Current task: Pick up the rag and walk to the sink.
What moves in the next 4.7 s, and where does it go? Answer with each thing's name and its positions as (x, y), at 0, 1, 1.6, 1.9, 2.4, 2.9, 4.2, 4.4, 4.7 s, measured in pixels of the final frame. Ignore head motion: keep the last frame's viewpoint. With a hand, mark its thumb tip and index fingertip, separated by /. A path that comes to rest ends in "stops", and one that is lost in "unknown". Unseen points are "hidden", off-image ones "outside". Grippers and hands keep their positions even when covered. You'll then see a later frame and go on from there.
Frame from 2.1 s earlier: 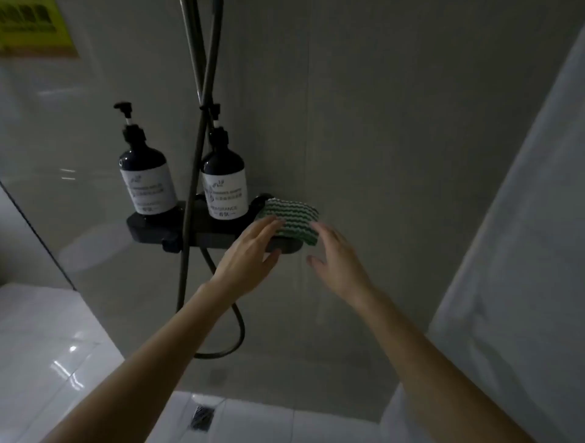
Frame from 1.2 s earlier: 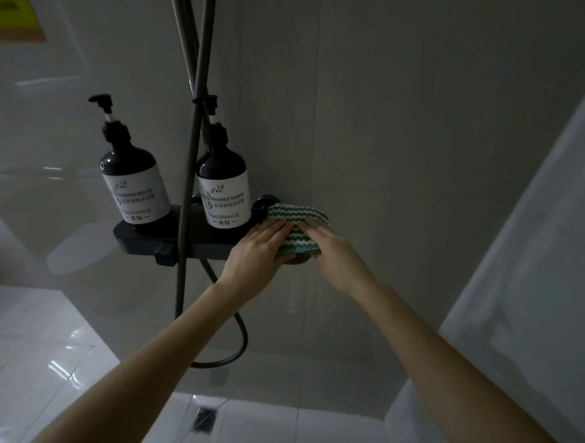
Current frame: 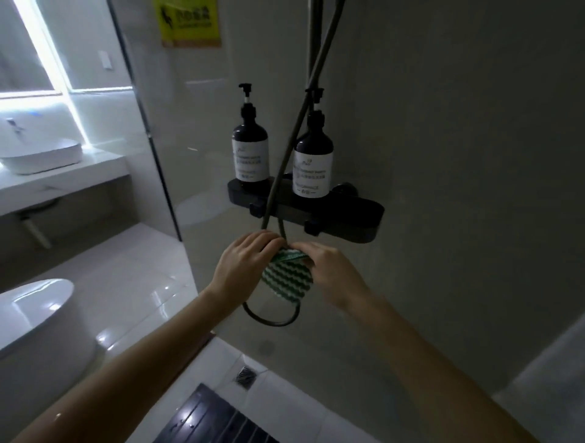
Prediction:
green and white striped rag: (288, 274) (43, 249) (43, 192) (49, 174) (24, 148) (23, 145) outside outside outside
left hand: (277, 265)/(280, 245) (24, 259)/(28, 237) (28, 200)/(29, 186) (37, 181)/(36, 166) (13, 158)/(14, 142) (11, 149)/(12, 139) outside outside outside
right hand: (299, 254)/(286, 241) (55, 235)/(43, 234) (49, 185)/(42, 183) (55, 168)/(46, 165) (31, 142)/(22, 141) (30, 140)/(20, 139) outside outside outside

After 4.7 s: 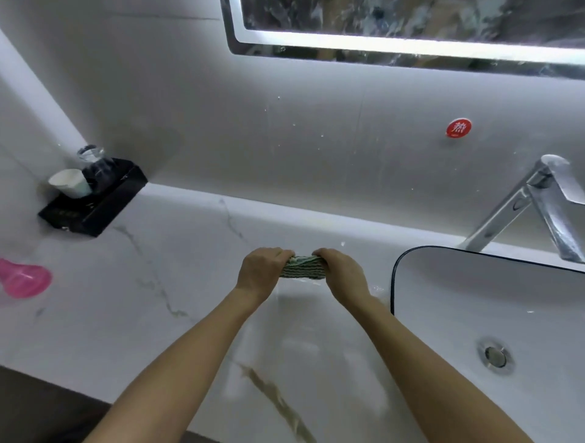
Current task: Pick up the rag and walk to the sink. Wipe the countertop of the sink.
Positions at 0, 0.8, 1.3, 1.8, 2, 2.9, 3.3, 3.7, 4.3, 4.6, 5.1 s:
green and white striped rag: (304, 268) (293, 326) (289, 325) (292, 325) (293, 331) (260, 325) (246, 318) (244, 318) (244, 318) (243, 323) (222, 313)
left hand: (276, 278)/(287, 265) (260, 374)/(268, 352) (228, 332)/(234, 305) (222, 329)/(232, 304) (220, 330)/(232, 306) (177, 312)/(186, 292) (157, 318)/(164, 297) (175, 319)/(181, 298) (160, 352)/(167, 331) (152, 345)/(158, 325) (127, 325)/(136, 307)
right hand: (325, 264)/(314, 251) (298, 361)/(298, 348) (266, 338)/(282, 297) (264, 340)/(283, 307) (269, 342)/(279, 319) (245, 326)/(243, 306) (227, 335)/(227, 308) (227, 324)/(231, 312) (216, 333)/(230, 308) (226, 331)/(234, 315) (209, 317)/(215, 309)

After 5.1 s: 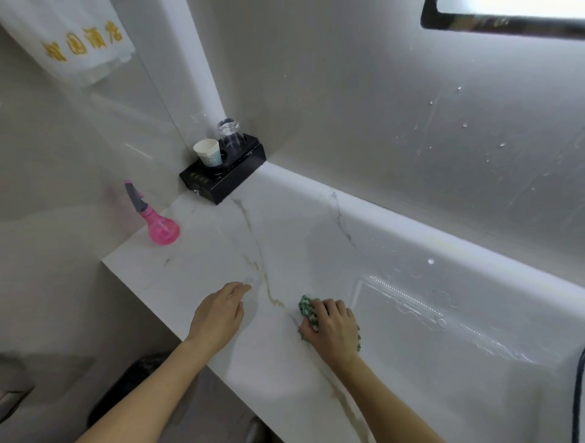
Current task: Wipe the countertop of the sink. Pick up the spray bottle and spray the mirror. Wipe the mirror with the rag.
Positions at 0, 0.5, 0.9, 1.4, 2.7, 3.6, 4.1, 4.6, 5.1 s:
green and white striped rag: (322, 320) (225, 250) (199, 232) (206, 220) outside hidden hidden hidden outside
pink spray bottle: (157, 223) (157, 223) (159, 223) (165, 225) (395, 25) hidden hidden outside outside
left hand: (237, 302)/(246, 286) (142, 245)/(143, 233) (156, 217)/(125, 193) (162, 206)/(145, 186) outside unknown
right hand: (309, 319)/(315, 312) (218, 247)/(232, 244) (193, 228)/(208, 223) (201, 215)/(214, 209) outside unknown

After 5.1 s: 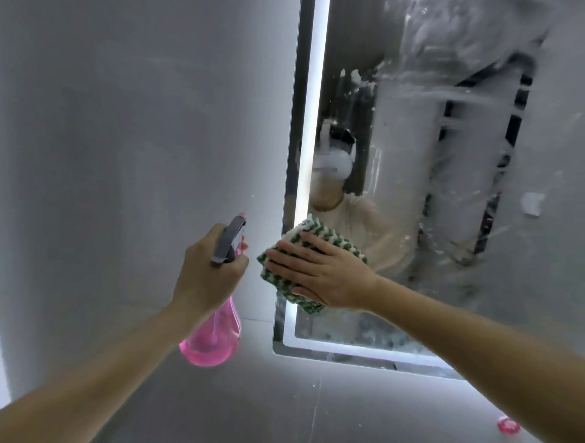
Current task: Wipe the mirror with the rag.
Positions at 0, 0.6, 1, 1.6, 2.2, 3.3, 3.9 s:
green and white striped rag: (309, 263) (303, 329) (306, 301) (324, 51) outside (348, 271) (362, 355)
pink spray bottle: (215, 315) (220, 398) (213, 379) (217, 176) (238, 50) (269, 354) outside
left hand: (239, 247)/(238, 249) (240, 326)/(244, 327) (237, 305)/(239, 298) (242, 96)/(242, 97) outside (287, 292)/(296, 277) (300, 399)/(304, 376)
right hand: (292, 281)/(271, 256) (285, 347)/(267, 319) (291, 311)/(269, 288) (308, 51)/(295, 15) outside (329, 275)/(324, 244) (347, 365)/(333, 341)

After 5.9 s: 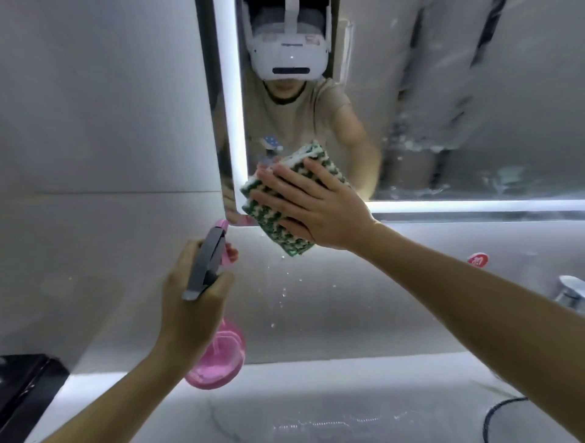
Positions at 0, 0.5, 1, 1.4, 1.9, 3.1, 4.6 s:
green and white striped rag: (295, 197) (515, 191) (565, 196) (437, 191) (326, 191) outside outside
pink spray bottle: hidden (476, 314) (508, 305) (411, 322) (282, 318) outside outside
right hand: (279, 210)/(260, 182) (496, 202)/(485, 174) (536, 203)/(534, 174) (416, 203)/(402, 172) (306, 207)/(282, 177) outside outside

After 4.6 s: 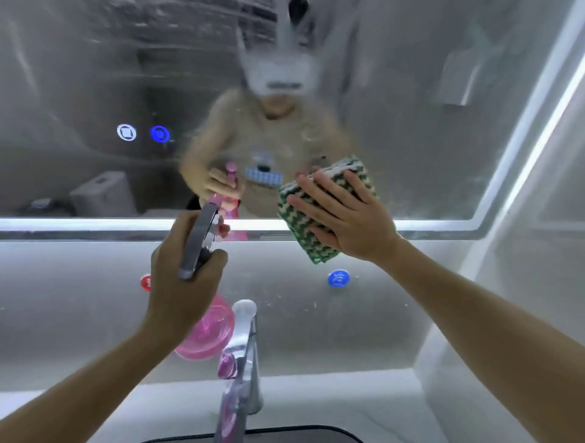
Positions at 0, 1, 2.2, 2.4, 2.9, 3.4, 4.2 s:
green and white striped rag: (325, 208) (449, 215) outside outside outside outside (469, 171)
pink spray bottle: (206, 304) (339, 323) outside outside outside (423, 127) (412, 234)
left hand: (216, 252)/(222, 223) (346, 274)/(352, 254) outside outside outside (483, 24)/outside (433, 182)/(458, 159)
right hand: (309, 214)/(294, 187) (435, 212)/(457, 178) outside unknown

